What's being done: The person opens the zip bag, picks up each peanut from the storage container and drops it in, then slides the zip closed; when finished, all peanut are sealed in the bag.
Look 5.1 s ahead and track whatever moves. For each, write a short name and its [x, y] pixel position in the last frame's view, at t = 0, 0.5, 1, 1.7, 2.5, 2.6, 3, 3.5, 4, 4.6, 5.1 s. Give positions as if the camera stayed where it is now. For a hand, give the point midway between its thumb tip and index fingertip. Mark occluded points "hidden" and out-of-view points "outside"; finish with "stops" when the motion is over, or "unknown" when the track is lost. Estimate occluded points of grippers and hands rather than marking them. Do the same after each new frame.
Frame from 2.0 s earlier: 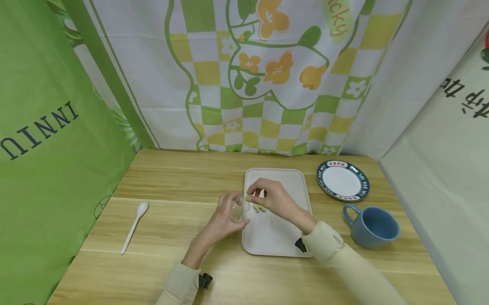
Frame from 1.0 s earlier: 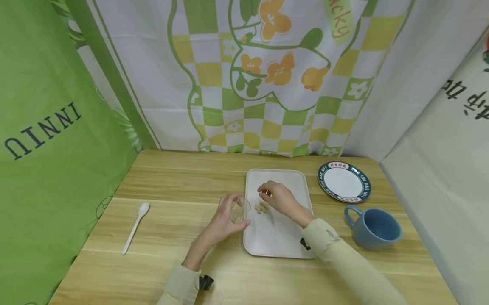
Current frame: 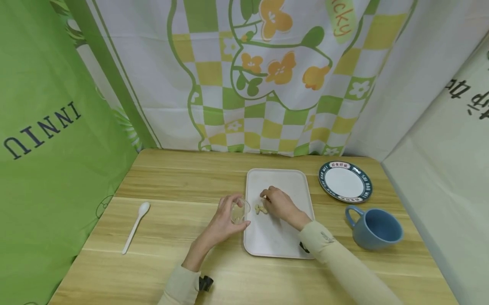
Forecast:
pale peanut: [264, 199] [251, 193] [241, 203] hidden hidden hidden hidden hidden hidden hidden hidden
pale peanut: [263, 210] [263, 210] [263, 209] [262, 207] [260, 198] [257, 195] [246, 198] hidden hidden hidden hidden
right hand: [265, 198] [254, 191] [248, 202] [266, 206] [263, 198] [260, 194] [252, 199] [255, 195] [260, 203] stops

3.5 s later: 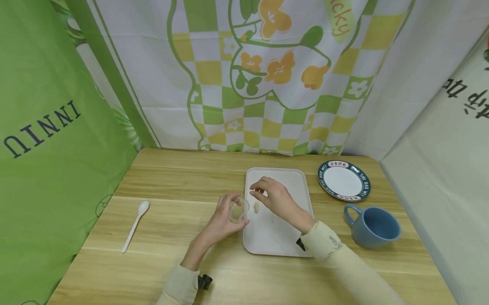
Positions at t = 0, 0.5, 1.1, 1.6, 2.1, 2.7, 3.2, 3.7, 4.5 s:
clear plastic zip bag: [238, 211] [239, 211] [239, 211] [239, 210] [238, 210] [237, 211] [238, 210] [238, 212] [233, 221]
pale peanut: [256, 208] [256, 208] [256, 205] [256, 204] [247, 193] [240, 202] hidden hidden hidden
left hand: [248, 208] [247, 208] [248, 207] [247, 206] [248, 206] [248, 206] [248, 206] [251, 208] [240, 200]
right hand: [254, 193] [260, 202] [258, 204] [259, 202] [251, 191] [244, 203] [252, 194] [247, 205] [245, 204]

